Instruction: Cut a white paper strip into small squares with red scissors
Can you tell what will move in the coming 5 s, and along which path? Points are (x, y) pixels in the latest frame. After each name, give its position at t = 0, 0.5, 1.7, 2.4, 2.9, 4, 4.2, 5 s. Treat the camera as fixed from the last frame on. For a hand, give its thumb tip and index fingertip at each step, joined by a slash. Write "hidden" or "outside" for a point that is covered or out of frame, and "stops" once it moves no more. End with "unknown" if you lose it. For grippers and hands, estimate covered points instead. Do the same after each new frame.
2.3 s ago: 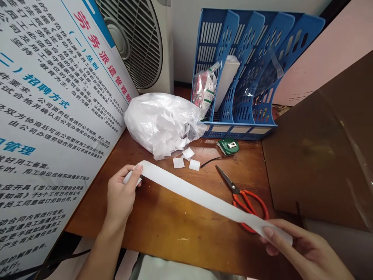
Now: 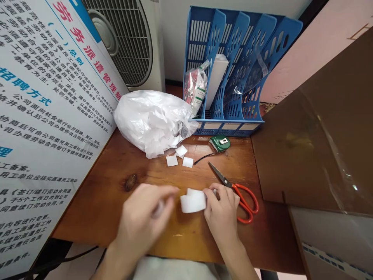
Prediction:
long white strip: (194, 201) (192, 188) (184, 186) (194, 192) (200, 194) (194, 208) (199, 202) (197, 198)
green tape measure: (220, 143) (220, 143) (209, 185) (215, 188) (224, 182) stops
small white square: (159, 208) hidden hidden (171, 188) (179, 191) (163, 217) (168, 212) (181, 206)
left hand: (168, 196)/(175, 194) (202, 200)/(204, 194) (195, 202)/(196, 202) (185, 185)/(184, 167) (193, 194)/(191, 198) (181, 238)/(176, 227) (188, 223)/(182, 220) (189, 226)/(178, 168)
right hand: (212, 196)/(203, 193) (212, 190)/(212, 188) (205, 191)/(218, 190) (211, 192)/(217, 190) (210, 203)/(203, 196) (191, 206)/(190, 217) (202, 195)/(196, 193) (180, 212)/(177, 203)

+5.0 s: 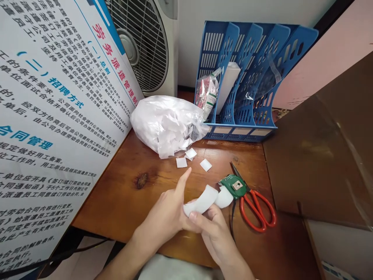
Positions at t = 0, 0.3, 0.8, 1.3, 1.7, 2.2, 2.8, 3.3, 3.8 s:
long white strip: (207, 199) (215, 196) (210, 193) stops
small white square: (192, 205) (197, 203) (195, 200) (196, 203) (194, 198) stops
left hand: (199, 227)/(189, 169) (201, 203)/(203, 204) (200, 206)/(200, 205) (201, 206)/(203, 210) (197, 202)/(200, 199) (198, 202)/(198, 205) (197, 201)/(199, 206) (197, 203)/(200, 204) (197, 199)/(199, 199)
right hand: (190, 211)/(187, 203) (202, 203)/(201, 201) (199, 206)/(196, 209) (203, 203)/(202, 212) (201, 204)/(199, 209) (202, 209)/(203, 214) (200, 206)/(200, 211) (201, 203)/(200, 210) (199, 208)/(197, 216)

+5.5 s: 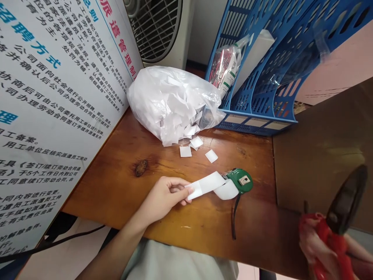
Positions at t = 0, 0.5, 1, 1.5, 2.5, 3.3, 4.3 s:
red-handled scissors: hidden hidden (213, 221) (213, 220) (211, 222) (213, 224) (275, 212)
left hand: (195, 189)/(197, 191) (193, 190)/(195, 192) (194, 192)/(197, 192) (195, 193)/(198, 192) (194, 192)/(197, 193) (193, 189)/(196, 190) (193, 152)/(191, 154)

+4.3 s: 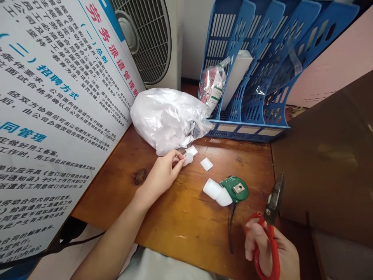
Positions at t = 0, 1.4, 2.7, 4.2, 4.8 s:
long white strip: (217, 193) (207, 207) (216, 202) (220, 192) (220, 192)
red-handled scissors: (269, 222) (245, 227) (246, 215) (246, 205) (243, 201)
left hand: (185, 161)/(184, 162) (199, 223)/(197, 223) (208, 218)/(206, 202) (213, 207)/(211, 202) (205, 202)/(211, 197)
right hand: (248, 222)/(248, 229) (226, 227)/(230, 234) (214, 211)/(228, 220) (218, 202)/(229, 209) (215, 204)/(229, 208)

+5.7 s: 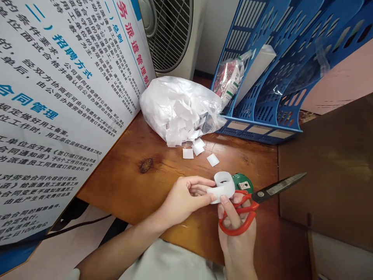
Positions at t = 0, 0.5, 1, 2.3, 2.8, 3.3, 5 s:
long white strip: (223, 187) (223, 187) (221, 186) (208, 181) (210, 183) (211, 183) (222, 183)
red-handled scissors: (252, 200) (249, 197) (245, 197) hidden hidden (215, 225) (284, 222)
left hand: (221, 201)/(217, 186) (219, 200)/(216, 190) (214, 204)/(211, 192) (193, 185)/(191, 186) (194, 188)/(193, 189) (194, 188)/(194, 189) (194, 178)/(191, 178)

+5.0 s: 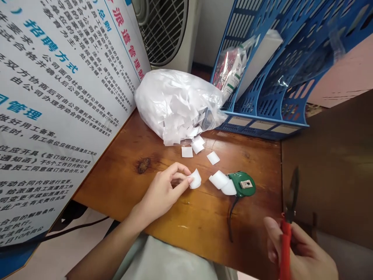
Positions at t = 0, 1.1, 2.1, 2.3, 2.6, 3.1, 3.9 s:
long white strip: (223, 183) (220, 166) (232, 194) (234, 197) (230, 192) (229, 189) (227, 188)
red-handled scissors: (288, 222) (241, 182) (257, 190) (260, 193) (259, 198) stops
small white square: hidden (191, 152) hidden hidden hidden (219, 197) (217, 194)
small white square: (195, 180) (196, 164) stops
left hand: (193, 178)/(189, 178) (189, 158)/(188, 159) (229, 210)/(228, 209) (228, 210)/(224, 209) (224, 196)/(221, 197) (228, 205)/(222, 193) (224, 196)/(219, 191)
right hand: (260, 218)/(269, 241) (222, 182)/(225, 178) (237, 192)/(238, 199) (237, 194)/(241, 200) (233, 198)/(240, 206) (236, 195)/(240, 204) (225, 194)/(238, 201)

